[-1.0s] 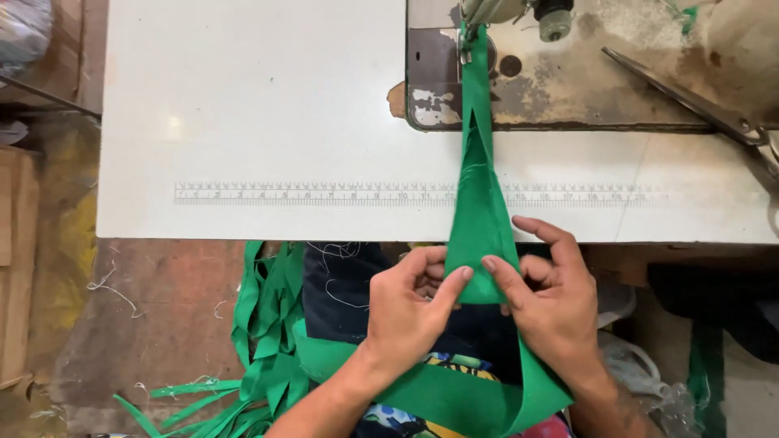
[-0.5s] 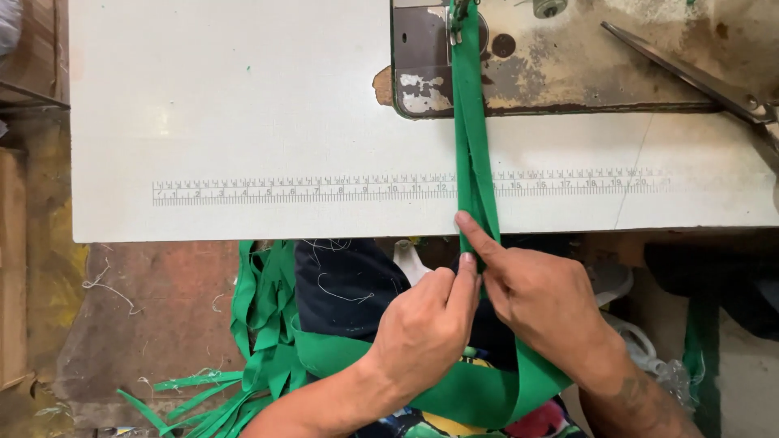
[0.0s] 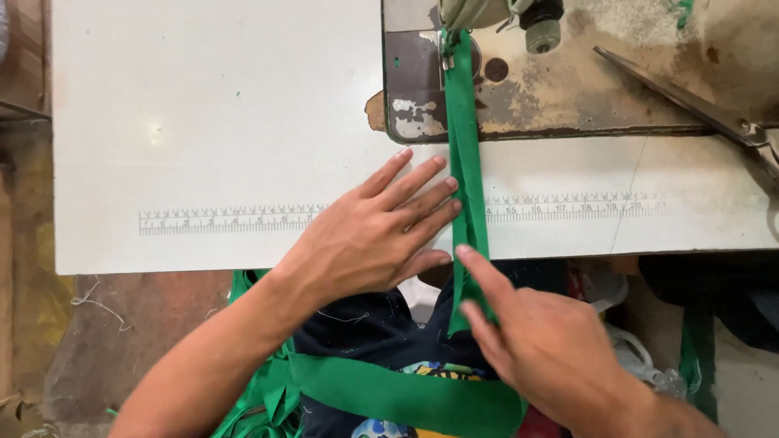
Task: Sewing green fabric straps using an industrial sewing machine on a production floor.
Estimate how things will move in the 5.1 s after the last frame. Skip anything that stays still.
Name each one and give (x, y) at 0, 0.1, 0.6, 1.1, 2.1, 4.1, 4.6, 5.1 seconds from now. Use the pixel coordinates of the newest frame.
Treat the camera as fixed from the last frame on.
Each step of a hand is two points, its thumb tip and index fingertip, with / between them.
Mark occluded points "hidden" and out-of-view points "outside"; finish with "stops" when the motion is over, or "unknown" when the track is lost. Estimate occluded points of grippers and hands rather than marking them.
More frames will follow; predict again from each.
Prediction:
wide green fabric strip: (414, 399) (415, 393) (415, 390) (401, 348) (411, 322) (431, 265) (422, 204) (413, 207)
narrow folded green strap: (465, 170) (467, 169) (463, 164) (462, 149) (457, 142) (460, 79) (456, 50) (449, 50)
left hand: (451, 262)/(464, 202) (449, 261)/(462, 202) (442, 281)/(462, 200) (434, 244)/(455, 184) (433, 219)/(454, 178) unknown
right hand: (480, 299)/(472, 238) (490, 269)/(501, 198) (456, 227)/(453, 153) (456, 213)/(450, 132) (487, 226)/(490, 223) (444, 230)/(447, 166) (440, 157)/(442, 96) (429, 171)/(432, 80)

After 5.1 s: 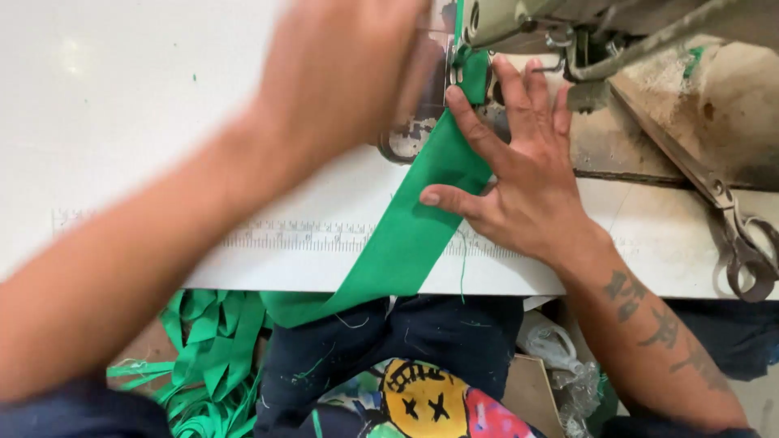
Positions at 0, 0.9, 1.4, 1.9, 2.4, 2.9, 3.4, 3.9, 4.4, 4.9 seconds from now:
wide green fabric strip: (408, 237) (379, 264) (396, 269) (398, 272) (382, 263) outside (387, 212) (429, 265) (421, 239) (416, 222)
narrow folded green strap: (469, 63) (468, 65) (468, 65) (472, 58) (465, 47) (465, 47) (465, 47) (465, 47) hidden hidden
large metal scissors: (712, 185) (487, 108) (696, 176) (655, 155) (655, 155) (655, 155) (655, 155) (655, 155) hidden hidden
left hand: (417, 31)/(403, 18) (434, 181)/(431, 163) (448, 220)/(454, 188) (447, 218)/(450, 187) (392, 194)/(364, 182) outside outside (338, 172)/(366, 117) (322, 246)/(326, 213) (333, 193)/(324, 159)
right hand: (429, 198)/(446, 97) (495, 119)/(510, 107) (570, 90)/(590, 86) (476, 126)/(476, 78) (416, 397)/(395, 364) outside/(138, 369) unknown

